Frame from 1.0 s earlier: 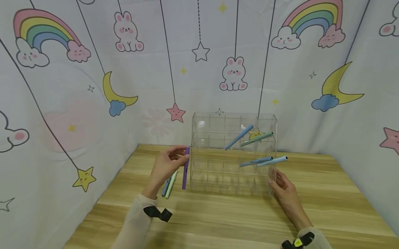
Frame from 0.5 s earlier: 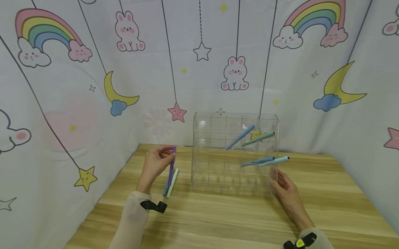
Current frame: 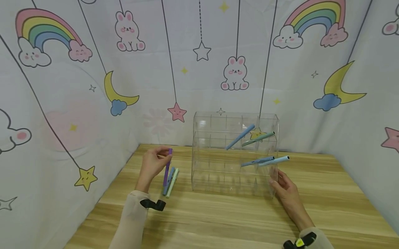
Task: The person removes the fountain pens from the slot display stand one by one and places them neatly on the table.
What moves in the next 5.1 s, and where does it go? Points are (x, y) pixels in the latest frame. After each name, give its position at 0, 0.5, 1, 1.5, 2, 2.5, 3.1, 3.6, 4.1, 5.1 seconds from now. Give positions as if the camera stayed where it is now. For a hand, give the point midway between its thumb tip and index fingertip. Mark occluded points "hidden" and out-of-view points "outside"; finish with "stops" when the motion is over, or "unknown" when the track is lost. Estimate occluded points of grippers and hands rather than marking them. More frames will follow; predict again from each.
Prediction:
purple fountain pen: (168, 167) (165, 172) (164, 177) stops
left hand: (168, 151) (166, 156) (166, 163) (166, 166) (165, 166) (165, 167) (164, 150) (184, 131) (208, 130) (245, 131)

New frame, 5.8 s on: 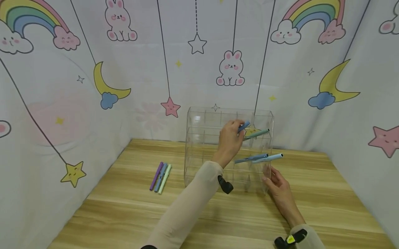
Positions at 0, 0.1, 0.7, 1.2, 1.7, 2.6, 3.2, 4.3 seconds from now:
blue fountain pen: (238, 131) (238, 132) (237, 123) (229, 117) (210, 116) (160, 132) (145, 158) (150, 172)
left hand: (240, 127) (239, 127) (237, 121) (229, 114) (211, 111) (159, 128) (147, 143) (152, 162)

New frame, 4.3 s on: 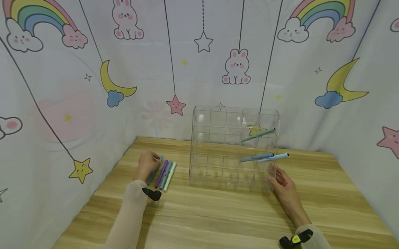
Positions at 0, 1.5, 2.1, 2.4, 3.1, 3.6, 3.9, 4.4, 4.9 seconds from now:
gray-green fountain pen: (259, 135) (259, 135) (259, 135) (261, 134) (259, 119) (212, 92) (181, 102) (164, 130) (155, 144)
left hand: (157, 160) (192, 124) (248, 125) (265, 130) (260, 117) (212, 81) (182, 89) (166, 116) (157, 128)

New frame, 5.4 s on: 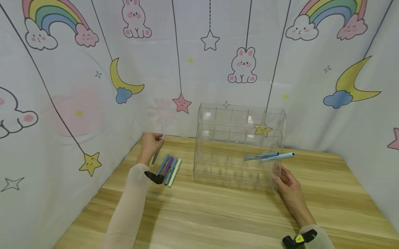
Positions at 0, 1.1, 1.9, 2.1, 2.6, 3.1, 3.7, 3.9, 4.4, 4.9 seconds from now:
gray-green fountain pen: (158, 149) (157, 164) stops
left hand: (161, 136) (160, 152) (161, 153) (162, 151) (168, 136) (186, 122) (235, 135) (248, 143) (269, 154) (271, 154)

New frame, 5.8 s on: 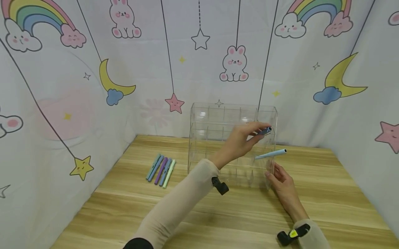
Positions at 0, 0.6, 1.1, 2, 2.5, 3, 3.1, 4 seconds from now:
steel-blue fountain pen: (259, 133) (237, 107) (190, 99) (153, 139) (149, 150) (148, 157) (148, 160) (150, 164)
left hand: (263, 132) (236, 107) (191, 96) (157, 126) (153, 136) (151, 146) (150, 147) (152, 152)

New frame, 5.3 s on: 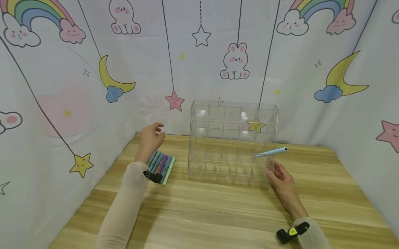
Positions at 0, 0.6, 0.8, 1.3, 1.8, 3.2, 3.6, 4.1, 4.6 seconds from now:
pale blue fountain pen: (271, 152) (271, 152) (271, 152) (271, 152) (271, 152) (274, 152) (275, 152) (275, 151) (275, 141)
left hand: (161, 128) (175, 118) (180, 118) (204, 124) (234, 136) (277, 151) (280, 150) (279, 146) (279, 135)

